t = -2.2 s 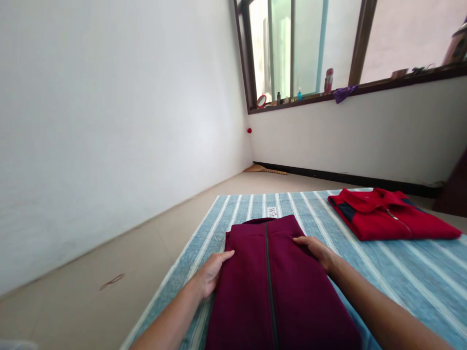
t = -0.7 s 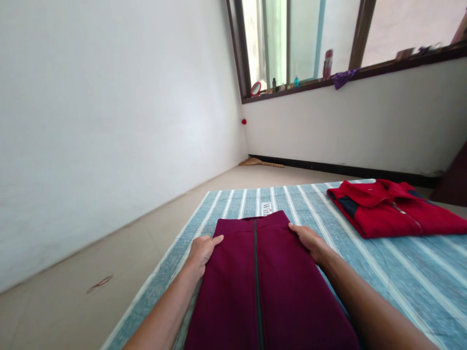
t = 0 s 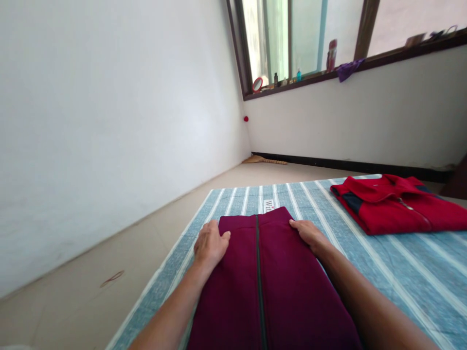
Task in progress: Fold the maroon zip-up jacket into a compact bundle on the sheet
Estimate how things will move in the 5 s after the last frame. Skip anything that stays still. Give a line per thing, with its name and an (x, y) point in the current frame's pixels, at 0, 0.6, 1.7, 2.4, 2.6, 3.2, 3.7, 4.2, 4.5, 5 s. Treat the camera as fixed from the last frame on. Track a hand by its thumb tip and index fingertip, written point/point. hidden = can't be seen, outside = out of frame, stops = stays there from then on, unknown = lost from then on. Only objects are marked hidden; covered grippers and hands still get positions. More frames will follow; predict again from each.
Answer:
left hand: (232, 232)/(227, 228) (277, 240)/(267, 223) (225, 226)/(222, 228) (225, 228)/(222, 230) (223, 227)/(221, 229) (269, 236)/(267, 225) (283, 245)/(273, 226) (282, 245)/(272, 225) (282, 245)/(272, 225) (282, 249)/(286, 245)
right hand: (288, 222)/(288, 228) (288, 220)/(296, 226) (293, 219)/(297, 224) (294, 220)/(297, 226) (291, 218)/(294, 222) (291, 221)/(294, 215) (284, 220)/(278, 213) (283, 225)/(276, 220) (275, 224)/(265, 218) (275, 230)/(267, 225)

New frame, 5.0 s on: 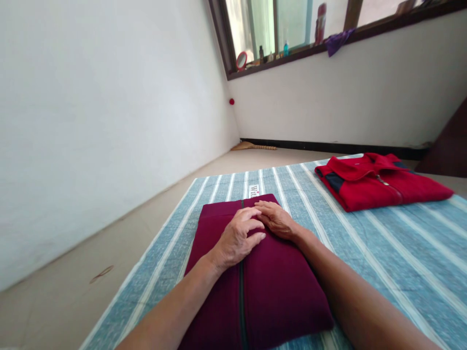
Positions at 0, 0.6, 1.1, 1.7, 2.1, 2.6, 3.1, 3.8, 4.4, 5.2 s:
left hand: (262, 235)/(266, 230) (269, 238)/(270, 244) (279, 242)/(278, 251) (283, 249)/(278, 258) (282, 249)/(279, 256) (147, 244)/(136, 257) unknown

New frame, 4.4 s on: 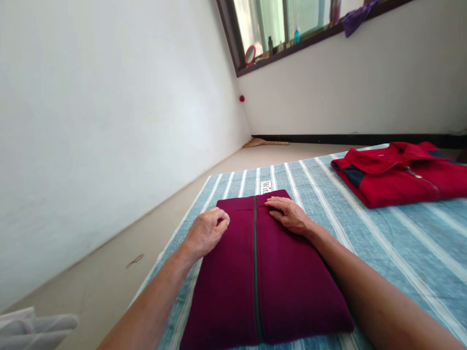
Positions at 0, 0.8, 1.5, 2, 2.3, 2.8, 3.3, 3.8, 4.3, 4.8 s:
left hand: (227, 220)/(229, 228) (227, 230)/(227, 239) (196, 227)/(197, 235) (154, 243)/(147, 254) (163, 274)/(164, 274) (214, 233)/(218, 235) (226, 233)/(226, 240) (225, 232)/(226, 235) unknown

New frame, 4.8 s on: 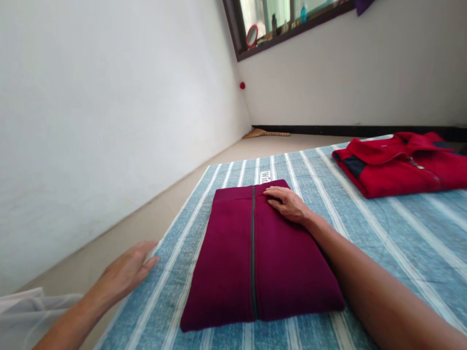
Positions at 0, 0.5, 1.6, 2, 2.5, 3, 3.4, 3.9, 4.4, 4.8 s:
left hand: (166, 251)/(171, 245) (283, 262)/(287, 271) (207, 243)/(206, 254) (169, 280)/(175, 271) (298, 288)/(303, 308) (285, 287)/(287, 306) (169, 256)/(171, 248) (267, 213)/(256, 198) (266, 215)/(254, 200) (258, 213)/(248, 199)
right hand: (269, 202)/(261, 196) (269, 201)/(261, 196) (270, 201)/(261, 196) (270, 201)/(262, 196) (270, 200)/(262, 195) (269, 202)/(261, 196) (268, 203)/(261, 197) (279, 190)/(273, 185) (281, 191)/(283, 184) (285, 186)/(286, 181)

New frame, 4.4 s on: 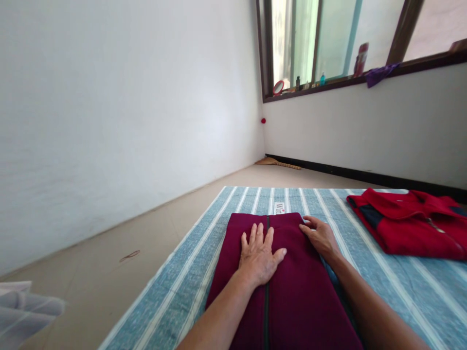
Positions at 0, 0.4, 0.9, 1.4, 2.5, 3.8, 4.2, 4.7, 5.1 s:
maroon zip-up jacket: (272, 280) (272, 280) (270, 272) (269, 270) (271, 271) (271, 266) (271, 268) stops
left hand: (284, 248)/(272, 229) (277, 244)/(266, 227) (268, 240)/(259, 229) (267, 239)/(260, 229) (271, 241)/(264, 227) (283, 230)/(279, 221) (296, 243)/(289, 221) (296, 246)/(296, 229) (295, 245)/(294, 229)
right hand: (300, 226)/(301, 218) (304, 221)/(304, 216) (300, 223)/(300, 221) (298, 219)/(295, 224) (298, 220)/(300, 210) (301, 218)/(302, 203) (304, 217)/(307, 208) (301, 221)/(306, 205) (289, 223)/(282, 218)

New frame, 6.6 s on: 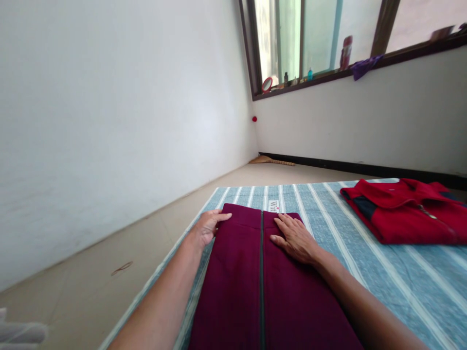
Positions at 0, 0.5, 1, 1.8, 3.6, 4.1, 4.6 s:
maroon zip-up jacket: (266, 278) (266, 280) (267, 284) (270, 291) (267, 286) outside outside
left hand: (235, 219)/(232, 216) (237, 220)/(237, 222) (237, 222)/(233, 221) (283, 251)/(274, 230) unknown
right hand: (270, 237)/(274, 220) (271, 235)/(274, 219) (272, 235)/(272, 220) (275, 233)/(275, 221) (300, 207)/(306, 207) unknown

